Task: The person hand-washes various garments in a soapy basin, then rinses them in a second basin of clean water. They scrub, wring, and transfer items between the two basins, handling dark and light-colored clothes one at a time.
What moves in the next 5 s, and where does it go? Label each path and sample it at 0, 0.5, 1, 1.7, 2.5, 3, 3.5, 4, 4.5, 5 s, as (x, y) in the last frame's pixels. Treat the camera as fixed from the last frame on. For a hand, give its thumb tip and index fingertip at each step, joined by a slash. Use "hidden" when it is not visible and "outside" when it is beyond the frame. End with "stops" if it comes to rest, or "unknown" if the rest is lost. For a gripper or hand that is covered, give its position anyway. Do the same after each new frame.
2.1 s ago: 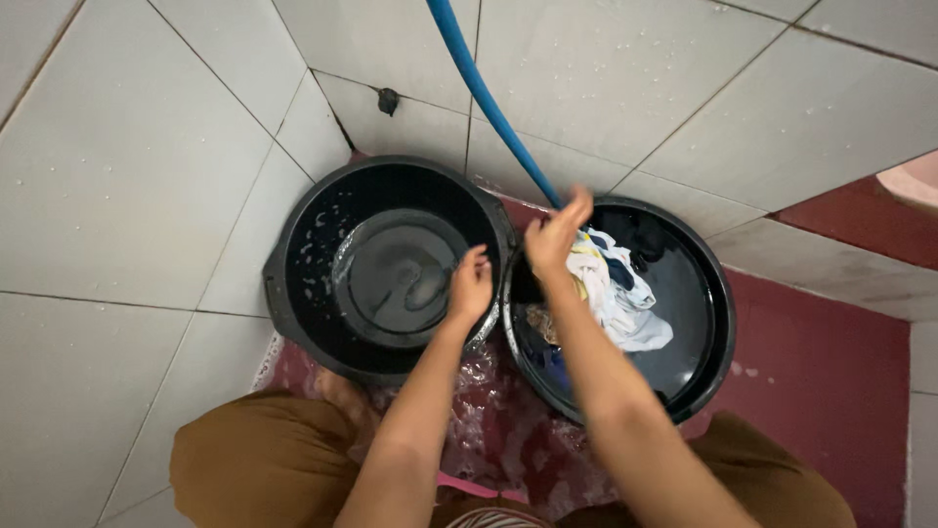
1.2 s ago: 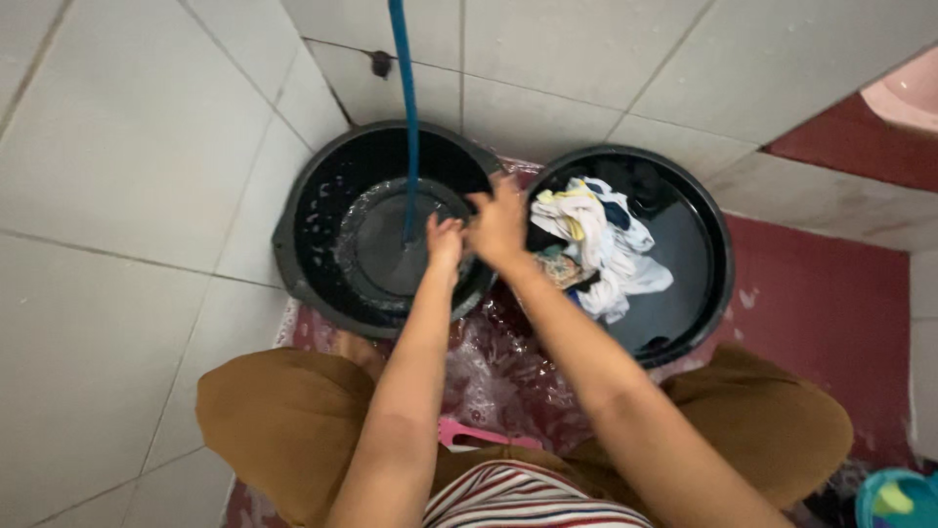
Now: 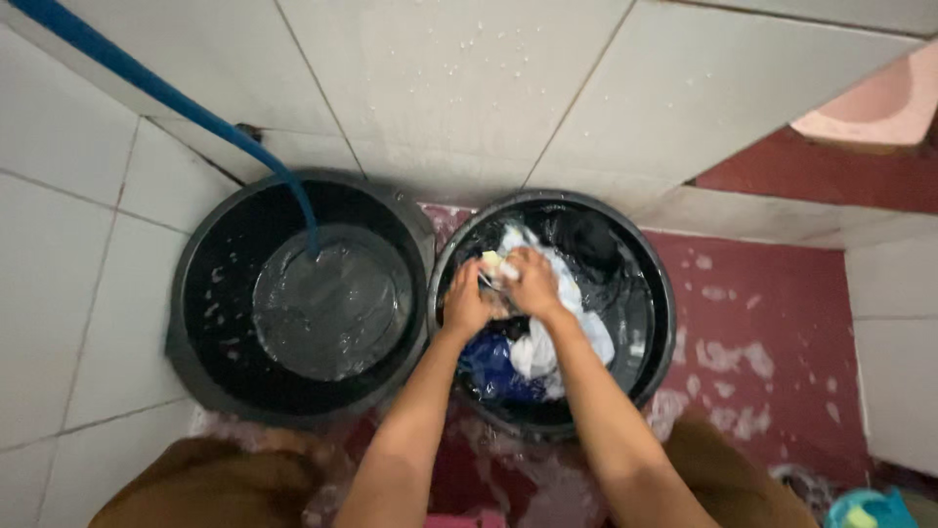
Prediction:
small white cloth: (507, 270) (541, 265) (550, 272) (565, 284) (488, 304) (502, 291) (513, 326) (495, 305) (460, 316) (334, 312)
small yellow cloth: (490, 261) (494, 270) (487, 285) (474, 314) (474, 314) (474, 314) (474, 314) (474, 314) (480, 307) (484, 301)
left hand: (483, 292)/(484, 264) (457, 271)/(460, 241) (485, 336)/(501, 293) (510, 275)/(517, 258) (479, 308)/(480, 305) (497, 286)/(494, 280) (494, 293)/(526, 300) (516, 351)/(510, 339) (473, 325)/(466, 314) (460, 300)/(460, 294)
right hand: (503, 273)/(507, 257) (560, 233)/(548, 231) (506, 300)/(512, 290) (586, 275)/(588, 260) (501, 326)/(501, 319) (498, 294)/(495, 285) (509, 278)/(502, 279) (485, 264)/(492, 297) (472, 257)/(465, 275) (483, 318)/(488, 321)

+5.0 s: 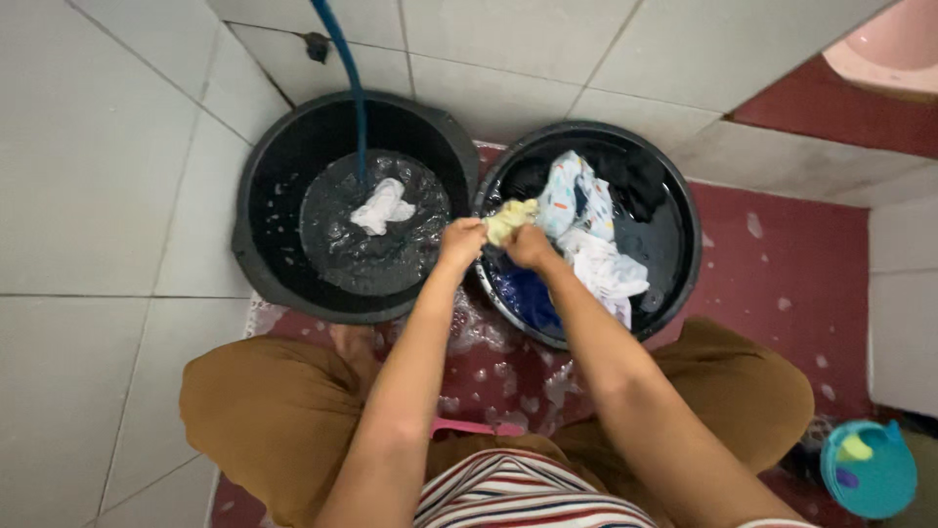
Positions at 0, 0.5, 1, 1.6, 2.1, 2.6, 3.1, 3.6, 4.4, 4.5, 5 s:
small yellow cloth: (509, 220) (516, 208) (502, 238) (520, 227) (516, 243) (555, 241) (518, 239) (393, 190) (362, 241) stops
gray underwear with navy waistband: hidden hidden hidden hidden hidden hidden hidden (516, 246) (510, 239) (505, 241) (535, 211)
left hand: (486, 221)/(485, 218) (508, 216)/(494, 208) (505, 233)/(507, 242) (497, 206)/(520, 215) (515, 199)/(539, 212) (544, 219)/(560, 219) (536, 255)/(532, 253) (436, 207)/(373, 178) (508, 247)/(492, 230) (516, 249)/(506, 243) (491, 209)/(506, 216)
right hand: (505, 243)/(509, 247) (532, 214)/(533, 204) (498, 266)/(502, 257) (524, 236)/(529, 228) (529, 248)/(513, 237) (570, 192)/(528, 192) (503, 195)/(513, 225) (504, 262)/(502, 258) (504, 266)/(504, 255) (498, 281)/(497, 266) (513, 217)/(529, 215)

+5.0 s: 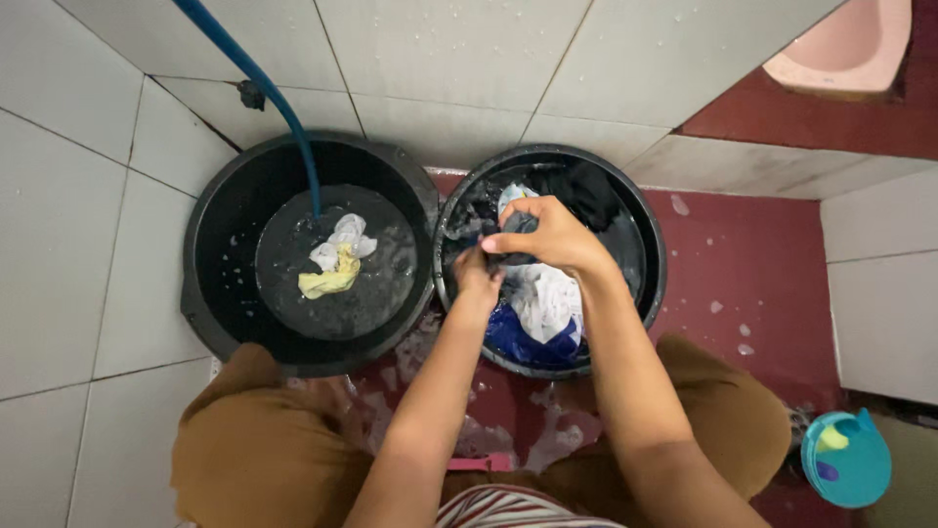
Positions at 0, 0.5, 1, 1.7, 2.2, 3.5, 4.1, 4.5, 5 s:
gray underwear with navy waistband: (513, 235) (485, 273) (515, 271) (518, 265) (513, 246) (339, 268) stops
pale underwear with colorful print: (514, 198) (514, 198) (514, 198) (514, 198) (514, 198) (532, 248) (520, 238) (546, 247) (510, 257)
left hand: (469, 231)/(486, 236) (474, 259)/(488, 263) (497, 231)/(524, 240) (529, 256)/(534, 264) (535, 282)/(532, 285) (483, 245)/(476, 241) (516, 223)/(483, 197) (518, 283)/(499, 240) (522, 234)/(523, 233)
right hand: (491, 245)/(508, 241) (474, 291)/(468, 274) (536, 269)/(506, 269) (521, 208)/(510, 186) (487, 215)/(497, 223) (566, 205)/(575, 206) (531, 240)/(529, 240) (598, 194)/(578, 212) (557, 247)/(551, 197)

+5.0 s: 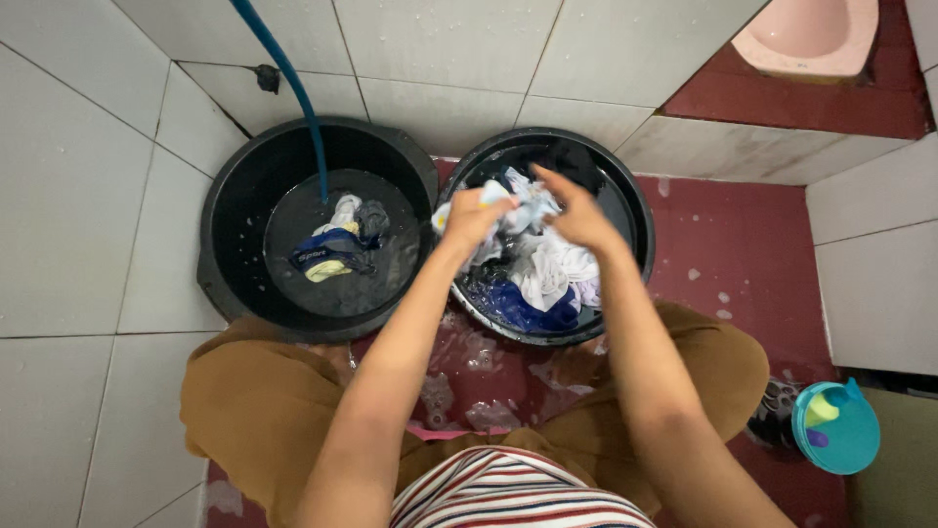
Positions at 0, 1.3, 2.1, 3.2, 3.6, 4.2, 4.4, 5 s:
pale underwear with colorful print: (495, 210) (490, 257) (492, 216) (509, 215) (498, 231) (513, 200) (491, 224) (373, 244)
pale printed underwear with navy trim: (538, 201) (538, 201) (538, 201) (538, 201) (538, 201) (538, 201) (538, 201) (528, 218)
left hand: (510, 204)/(512, 205) (476, 277)/(475, 266) (487, 239)/(468, 221) (482, 180)/(526, 182) (471, 203)/(506, 195) (533, 229)/(530, 222) (509, 254)/(498, 246) (436, 238)/(393, 215)
right hand: (544, 217)/(537, 170) (487, 296)/(493, 293) (497, 216)/(495, 195) (516, 175)/(511, 151) (535, 206)/(491, 185) (488, 159)/(495, 161) (478, 202)/(484, 201) (505, 251)/(525, 235)

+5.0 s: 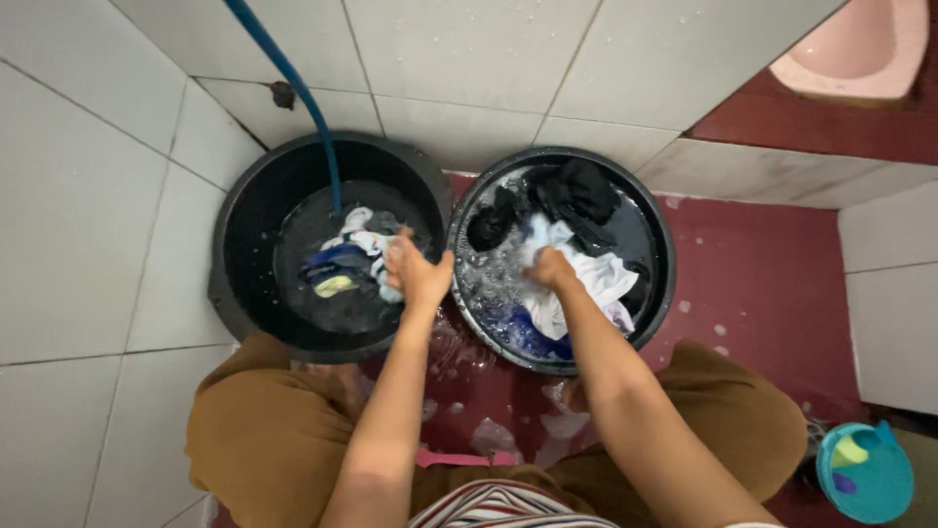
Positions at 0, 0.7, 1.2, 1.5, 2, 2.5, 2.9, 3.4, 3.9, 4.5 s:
pale printed underwear with navy trim: (544, 238) (519, 239) (511, 264) (543, 212) (516, 245) (517, 257) (533, 246) (537, 255) (520, 269) (515, 285)
left hand: (449, 255)/(405, 230) (510, 252)/(504, 228) (486, 266)/(480, 250) (494, 246)/(471, 218) (500, 245)/(497, 214) (497, 272)/(496, 254) (519, 224)/(471, 214) (505, 245)/(542, 255) (515, 252)/(534, 254) (520, 316)/(512, 313)
right hand: (518, 268)/(540, 253) (522, 260)/(504, 245) (514, 235)/(514, 243) (565, 193)/(574, 173) (540, 268)/(533, 225) (532, 288)/(526, 259) (515, 247)/(518, 241) (558, 219)/(566, 167) (557, 241)/(527, 219) (506, 249)/(518, 249)

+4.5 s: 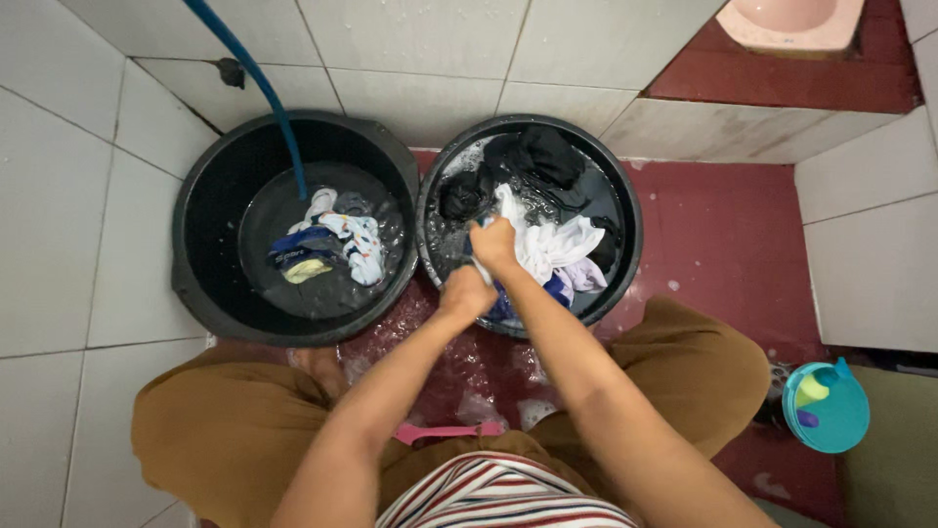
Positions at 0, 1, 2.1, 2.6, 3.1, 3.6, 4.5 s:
pale printed underwear with navy trim: (482, 257) (309, 217) stops
larger white garment: (554, 243) (537, 194) (508, 200) (482, 222) (509, 222) (493, 219) (539, 138)
left hand: (489, 287)/(481, 284) (519, 245)/(495, 193) (483, 232)/(471, 206) (458, 188)/(460, 183) (467, 233)/(468, 215) (456, 218)/(457, 197) (526, 91)/(543, 92)
right hand: (472, 222)/(484, 221) (568, 152)/(558, 154) (523, 180)/(525, 182) (530, 244)/(537, 234) (536, 179)/(535, 164) (518, 221)/(523, 195) (569, 115)/(555, 125)

